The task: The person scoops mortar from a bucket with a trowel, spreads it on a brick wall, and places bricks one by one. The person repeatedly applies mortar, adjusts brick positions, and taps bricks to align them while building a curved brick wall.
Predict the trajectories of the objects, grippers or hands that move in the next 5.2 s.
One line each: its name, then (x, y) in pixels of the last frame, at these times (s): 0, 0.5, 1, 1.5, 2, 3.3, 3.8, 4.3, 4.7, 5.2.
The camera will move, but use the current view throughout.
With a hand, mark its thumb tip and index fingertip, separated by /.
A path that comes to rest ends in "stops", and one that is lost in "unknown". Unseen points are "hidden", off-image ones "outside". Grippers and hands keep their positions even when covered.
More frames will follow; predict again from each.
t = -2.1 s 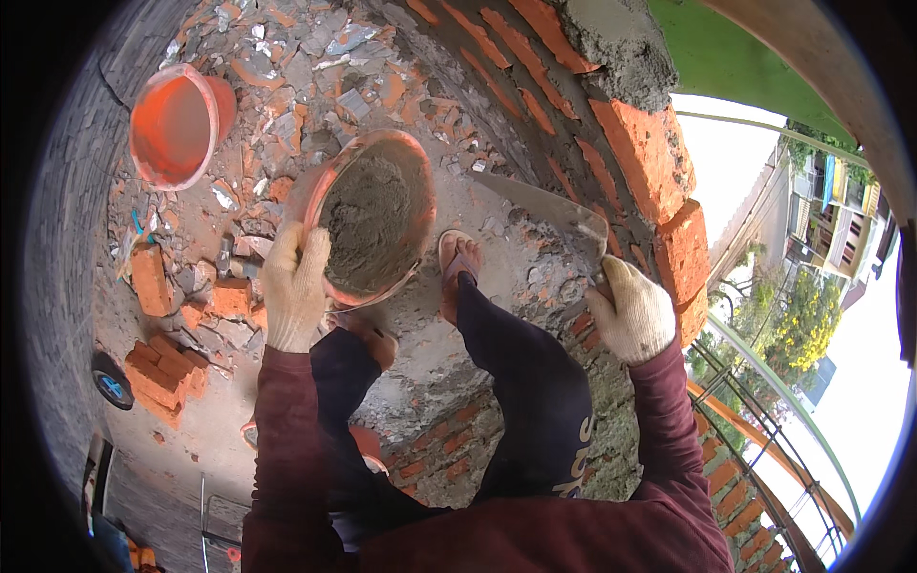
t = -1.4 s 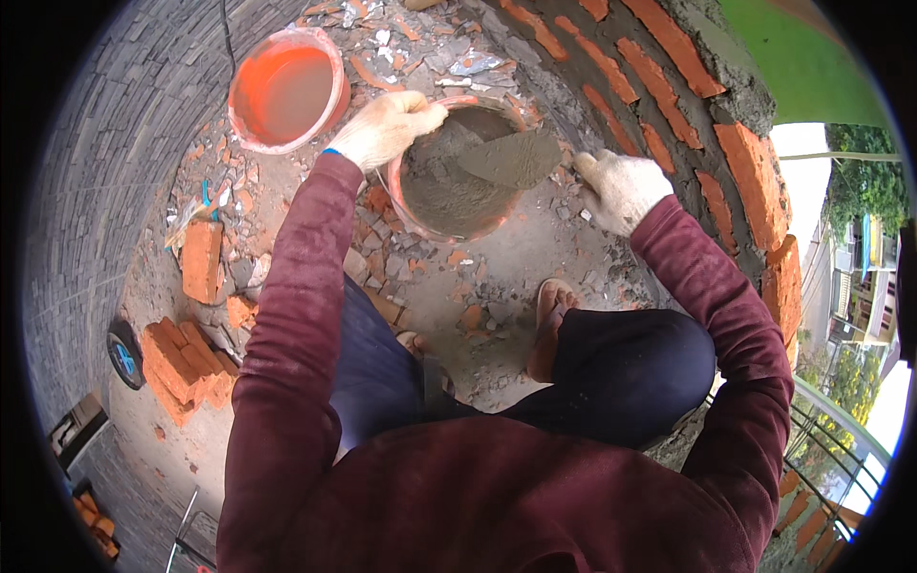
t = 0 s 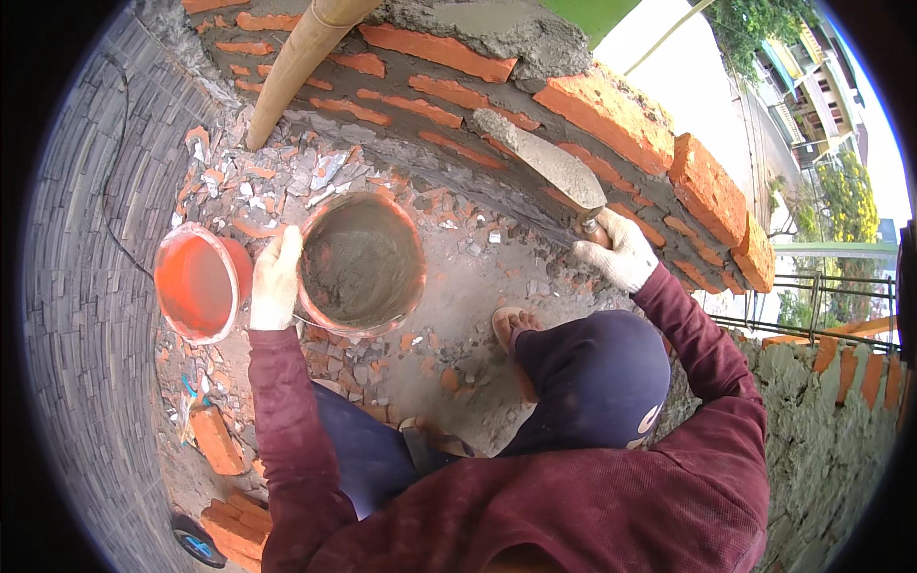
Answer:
orange mortar bucket: (360, 262) (360, 262) (345, 277) (323, 284) (317, 289) (316, 282) (312, 293) (318, 286) (330, 276) (332, 275)
wooden-handled trowel: (559, 175) (644, 158) (568, 145) (381, 225) (370, 261) (289, 116) (241, 147) (177, 50) (244, 32) (266, 49)
left hand: (291, 228)/(308, 234) (308, 226)/(309, 249) (302, 238)/(302, 250) (282, 239)/(285, 255) (278, 253)/(282, 269) (258, 259)/(276, 269) (259, 272)/(271, 293) (270, 253)/(282, 273) (272, 251)/(281, 264) (273, 238)/(280, 251)
right hand: (579, 250)/(577, 225) (660, 231)/(659, 234) (623, 229)/(620, 192) (437, 201)/(421, 185) (390, 244)/(386, 232) (311, 185)/(320, 149) (256, 211)/(266, 211) (238, 17)/(265, 6) (266, 0)/outside outside

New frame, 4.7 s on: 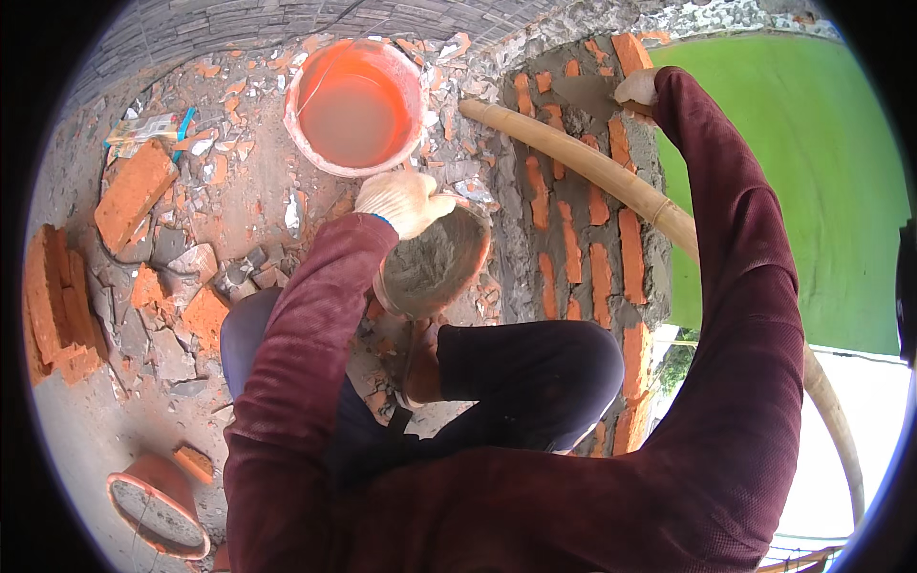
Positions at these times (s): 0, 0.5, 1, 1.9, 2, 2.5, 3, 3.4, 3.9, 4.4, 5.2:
orange mortar bucket: (433, 258) (428, 256) (421, 253) stops
wooden-handled trowel: (590, 95) (580, 119) (581, 115) (434, 252) (429, 253) (426, 261) stops
orange clay brick: (49, 294) (49, 294) (49, 294) (49, 294) (49, 294) (47, 290) (48, 235) (387, 5) (691, 139) (646, 165) (657, 153)
left hand: (444, 199)/(409, 202) (450, 192)/(418, 195) (431, 201)/(410, 194) (204, 208)/(165, 190) (91, 255)/(43, 266) unknown
right hand: (611, 101)/(622, 107) (629, 123)/(634, 122) (614, 112)/(627, 114) (485, 264)/(471, 243) (495, 256)/(478, 229) (518, 281)/(502, 236) (411, 239)/(380, 178) (353, 16)/outside (678, 140)/(691, 88) (634, 164)/(654, 126) (651, 153)/(668, 106)

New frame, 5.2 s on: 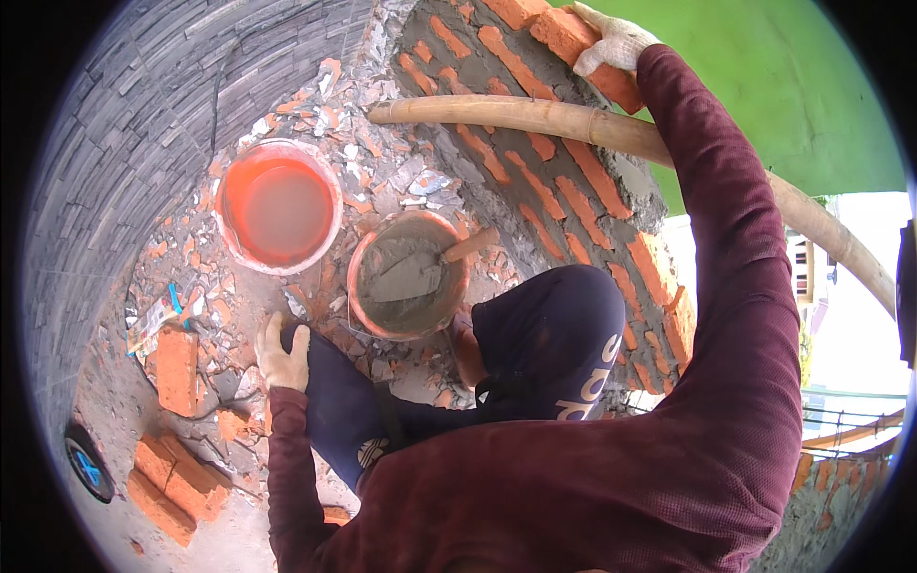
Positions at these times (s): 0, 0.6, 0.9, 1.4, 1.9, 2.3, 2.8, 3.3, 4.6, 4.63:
orange mortar bucket: (408, 275) (408, 275) (408, 275) (408, 275) (435, 285) (434, 286) (398, 260) (399, 264) (404, 273) (404, 276)
wooden-handled trowel: (421, 271) (421, 271) (424, 270) (411, 220) (448, 249) (430, 298) (458, 269) (665, 57) (628, 76) (621, 72)
orange clay brick: (587, 59) (241, 353) (233, 425) (253, 447) stops
left hand: (302, 329)/(275, 311) (245, 366)/(189, 316) (248, 429)/(194, 427) (294, 276)/(275, 271) (399, 253)/(390, 257) (389, 263)/(390, 266) (307, 277)/(331, 269) (335, 273)/(342, 281) (337, 276)/(335, 281) (337, 277)/(334, 281)
right hand: (577, 66)/(572, 3) (289, 346)/(270, 241) (461, 253)/(451, 225) (466, 222)/(453, 207) (496, 264)/(480, 252) (474, 317)/(464, 308) (520, 309)/(500, 293) (701, 135)/(693, 118) (651, 126)/(655, 108) (641, 119)/(644, 102)

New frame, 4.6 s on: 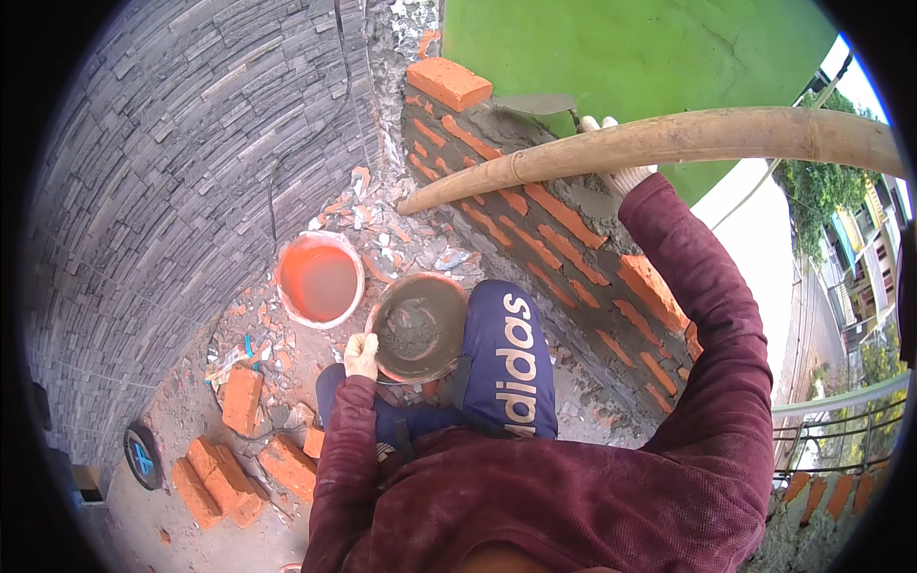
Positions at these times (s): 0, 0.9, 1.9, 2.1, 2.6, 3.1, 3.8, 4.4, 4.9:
wooden-handled trowel: (547, 106) (541, 118) (621, 223) (471, 277) (434, 325) stops
orange clay brick: (288, 467) (288, 467) (298, 467) (288, 462) (288, 457) (285, 273) (527, 105) (526, 115) (529, 115)
left hand: (372, 333)/(371, 337) (367, 324)/(367, 329) (291, 442)/(257, 446) (319, 441)/(270, 448) (287, 447)/(261, 454) (243, 285)/(276, 229) (346, 395)/(324, 377) (365, 399)/(340, 376) (362, 398)/(340, 373)
right hand: (588, 140)/(588, 124) (602, 177)/(594, 163) (690, 302)/(670, 249) (532, 308)/(505, 279) (435, 309)/(427, 281) (286, 298)/(275, 207) (527, 118)/(508, 71) (524, 132)/(508, 84) (523, 131)/(509, 84)

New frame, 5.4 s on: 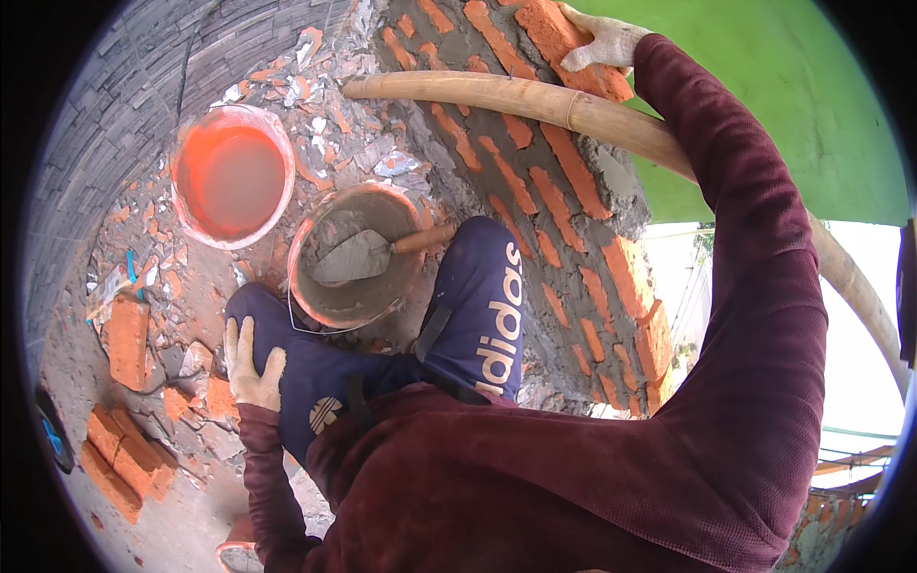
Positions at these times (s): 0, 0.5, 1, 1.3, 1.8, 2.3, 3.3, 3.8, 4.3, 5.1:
wooden-handled trowel: (370, 254) (370, 254) (370, 254) (362, 252) (347, 249) (331, 245) (684, 164) outside outside (660, 12)
orange clay brick: (573, 49) (573, 48) (625, 67) (625, 67) (577, 52) (566, 46) (586, 57) (576, 51) stops
left hand: (274, 352)/(246, 318) (273, 355)/(246, 318) (320, 254)/(298, 213) outside outside outside (573, 68)/(529, 17) (565, 68)/(530, 15) (560, 66)/(529, 13) (572, 75)/(533, 17)
right hand: (567, 72)/(558, 11) (568, 64)/(563, 10) outside (549, 228)/(531, 201) (379, 252)/(372, 228) (350, 246)/(351, 222) (678, 256)/(699, 228) (635, 54)/(646, 24) (633, 49)/(638, 19) (655, 59)/(660, 25)

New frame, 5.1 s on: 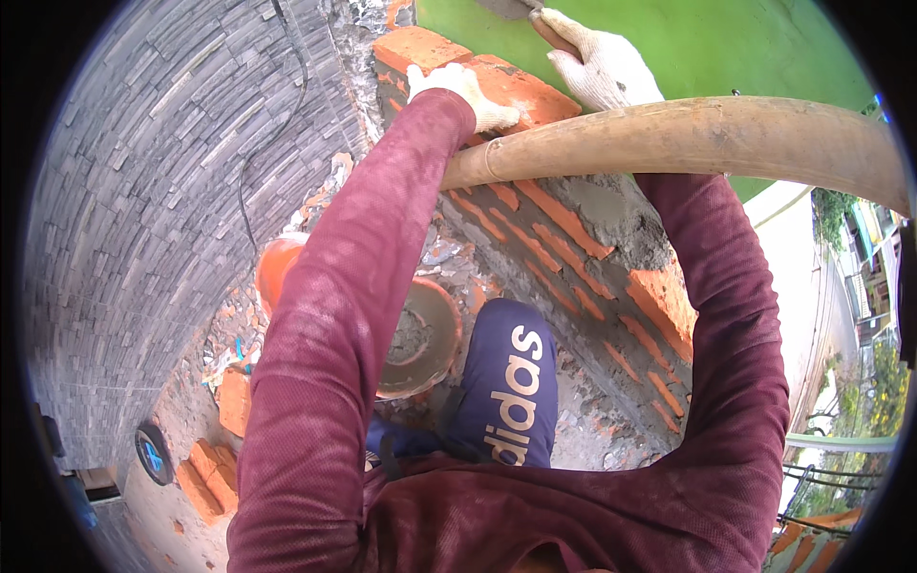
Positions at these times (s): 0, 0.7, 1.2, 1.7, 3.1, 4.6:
wooden-handled trowel: (521, 7) (562, 4) (549, 58) (593, 280) (522, 220) (483, 99)
left hand: (516, 120)/(467, 83) (501, 106)/(459, 69) (485, 92)/(458, 64) (428, 89)/(470, 75) (389, 77)/(424, 61) (354, 394)/(344, 376)
right hand: (560, 56)/(546, 17) (572, 26)/outside (597, 75)/(589, 47) (565, 369)/(585, 337) (512, 291)/(522, 272) (499, 56)/(513, 47)

